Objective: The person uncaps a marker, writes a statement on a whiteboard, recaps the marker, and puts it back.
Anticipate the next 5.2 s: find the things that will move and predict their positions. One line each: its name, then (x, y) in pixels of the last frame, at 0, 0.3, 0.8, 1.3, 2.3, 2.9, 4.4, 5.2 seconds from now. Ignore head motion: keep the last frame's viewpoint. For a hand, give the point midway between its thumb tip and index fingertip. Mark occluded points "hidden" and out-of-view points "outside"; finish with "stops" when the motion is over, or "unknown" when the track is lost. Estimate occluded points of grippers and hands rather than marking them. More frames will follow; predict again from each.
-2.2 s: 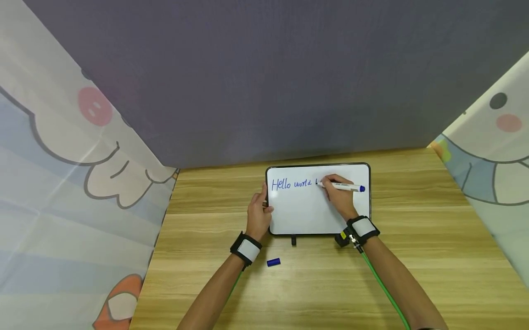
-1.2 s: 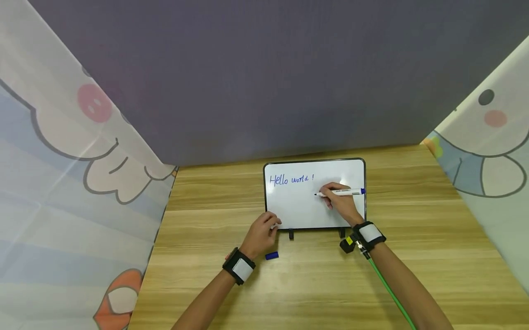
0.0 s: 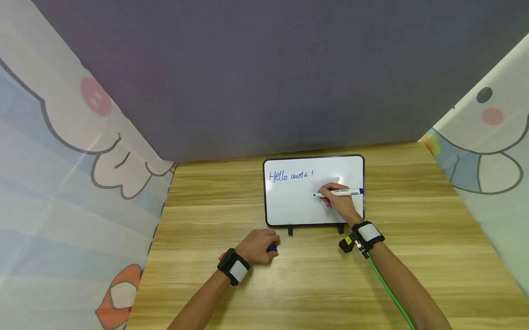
white marker with blue end: (340, 192) (340, 198) (334, 209) (331, 213) (323, 220) (321, 219) (318, 215) (318, 222)
blue marker cap: (272, 248) (276, 248) (285, 241) (289, 234) (296, 228) stops
left hand: (277, 256) (279, 256) (289, 248) (293, 239) (300, 233) (302, 234) (300, 227) (296, 232)
right hand: (322, 192) (321, 199) (315, 211) (311, 215) (304, 226) (305, 225) (307, 221) (317, 223)

